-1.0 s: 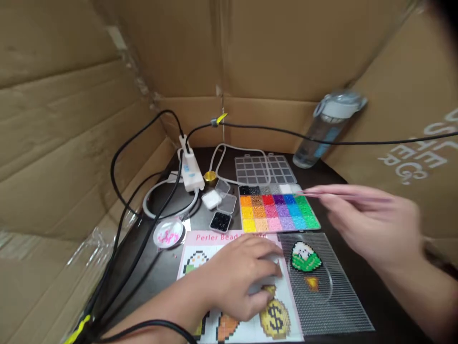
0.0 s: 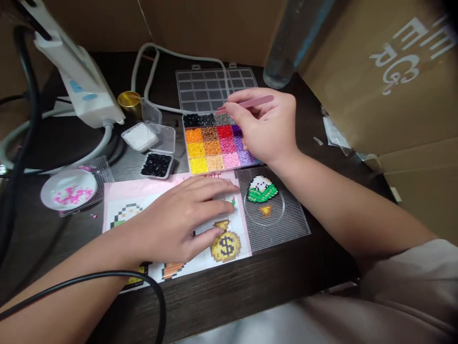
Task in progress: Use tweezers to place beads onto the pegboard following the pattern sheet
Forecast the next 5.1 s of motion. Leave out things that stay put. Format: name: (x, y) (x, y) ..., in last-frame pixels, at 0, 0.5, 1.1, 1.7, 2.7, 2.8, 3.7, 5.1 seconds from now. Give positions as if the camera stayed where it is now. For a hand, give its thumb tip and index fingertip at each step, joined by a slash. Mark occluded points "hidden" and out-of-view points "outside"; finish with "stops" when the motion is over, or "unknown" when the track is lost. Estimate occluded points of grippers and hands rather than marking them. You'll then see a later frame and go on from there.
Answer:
pink tweezers: (245, 104) (239, 105) (230, 119) (231, 126) (230, 126) (230, 127) (232, 126) (237, 116)
left hand: (219, 226)/(233, 217) (221, 225)/(233, 216) (216, 239)/(230, 222) (216, 239)/(229, 222) stops
right hand: (220, 96)/(220, 105) (214, 103)/(214, 109) (211, 118)/(208, 128) (213, 124)/(212, 134) (214, 126)/(211, 134) (214, 126)/(211, 134) (214, 126)/(212, 135) (217, 113)/(212, 122)

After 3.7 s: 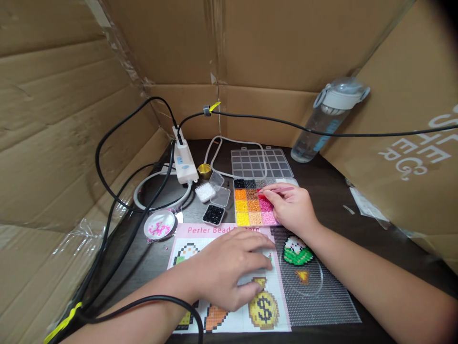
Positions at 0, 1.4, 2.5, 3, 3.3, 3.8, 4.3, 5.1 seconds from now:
pink tweezers: (276, 191) (282, 187) (369, 303) (365, 302) (364, 302) (366, 305) (367, 305) (286, 176)
left hand: (261, 290)/(274, 277) (262, 287)/(274, 275) (266, 274)/(278, 271) (267, 274)/(277, 271) (267, 275)/(277, 271) (266, 276)/(276, 271) (265, 276)/(278, 272) (262, 294)/(272, 277)
right hand: (263, 190)/(260, 195) (268, 184)/(263, 188) (352, 298)/(344, 291) (350, 299)/(342, 289) (349, 299)/(340, 287) (347, 299)/(339, 288) (348, 300)/(341, 288) (271, 173)/(267, 180)

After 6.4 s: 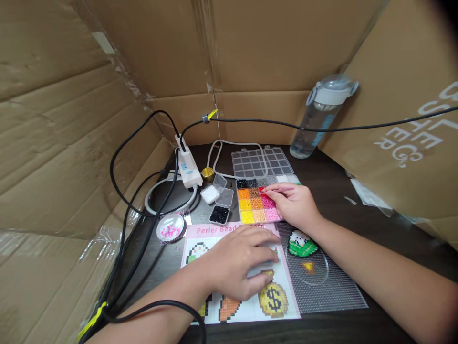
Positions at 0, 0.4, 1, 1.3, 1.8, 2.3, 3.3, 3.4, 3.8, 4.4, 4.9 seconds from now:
pink tweezers: (278, 190) (278, 189) (277, 189) (278, 189) (313, 175) (382, 265) (368, 276) (367, 276) (368, 278) (372, 276) (374, 276)
right hand: (266, 190)/(262, 193) (266, 189)/(263, 193) (265, 189)/(262, 191) (266, 188)/(263, 192) (291, 172)/(289, 177) (360, 258)/(348, 260) (343, 267)/(331, 266) (343, 268)/(332, 266) (343, 269)/(333, 266) (350, 269)/(339, 263) (353, 268)/(346, 265)

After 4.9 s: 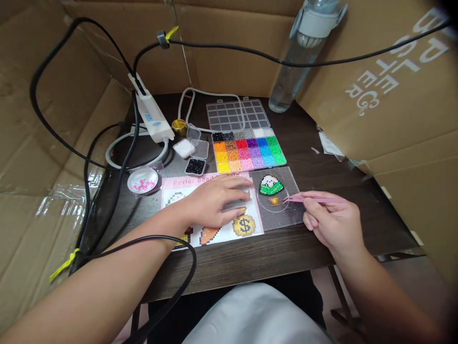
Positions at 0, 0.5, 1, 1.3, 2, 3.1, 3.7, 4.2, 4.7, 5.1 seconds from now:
pink tweezers: (315, 200) (317, 198) (327, 184) (323, 113) (288, 140) (251, 139) (249, 141) (249, 142) (250, 141) (256, 134)
left hand: (243, 212)/(249, 204) (243, 212)/(251, 204) (243, 212)/(251, 204) (243, 213)/(251, 204) (239, 215)/(253, 205) (235, 219)/(248, 207) stops
right hand: (302, 197)/(297, 197) (304, 196)/(301, 197) (318, 178)/(315, 180) (315, 101)/(301, 116) (271, 139)/(269, 137) (240, 139)/(236, 142) (238, 141)/(235, 144) (237, 142)/(235, 146) (236, 142)/(235, 146) (244, 135)/(242, 139)

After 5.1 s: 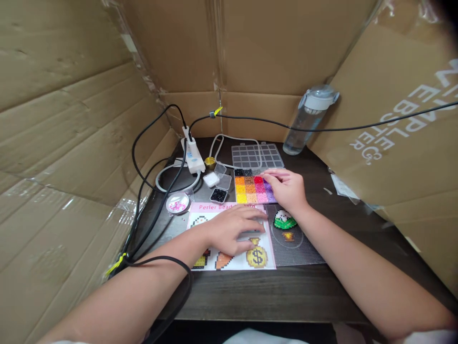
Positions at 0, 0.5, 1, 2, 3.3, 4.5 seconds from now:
pink tweezers: (273, 174) (325, 225) (330, 247) (327, 246) (328, 245) (266, 177)
right hand: (263, 174)/(261, 176) (306, 220)/(302, 219) (314, 242)/(310, 240) (310, 243)/(305, 239) (313, 240)/(309, 237) (258, 176)/(256, 179)

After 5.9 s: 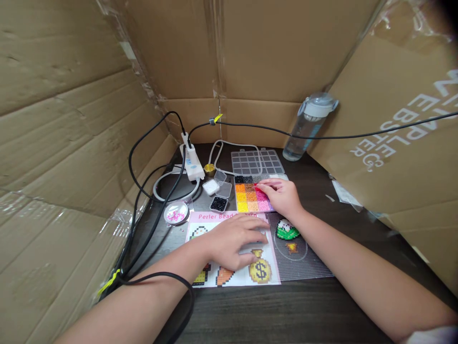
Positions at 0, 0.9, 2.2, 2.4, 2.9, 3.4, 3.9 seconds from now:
pink tweezers: (268, 185) (321, 216) (324, 253) (325, 253) (337, 246) stops
right hand: (258, 184)/(257, 187) (305, 213)/(301, 212) (309, 251)/(304, 251) (309, 251)/(303, 251) (323, 246)/(319, 243) (325, 244)/(322, 241) (326, 244)/(324, 240)

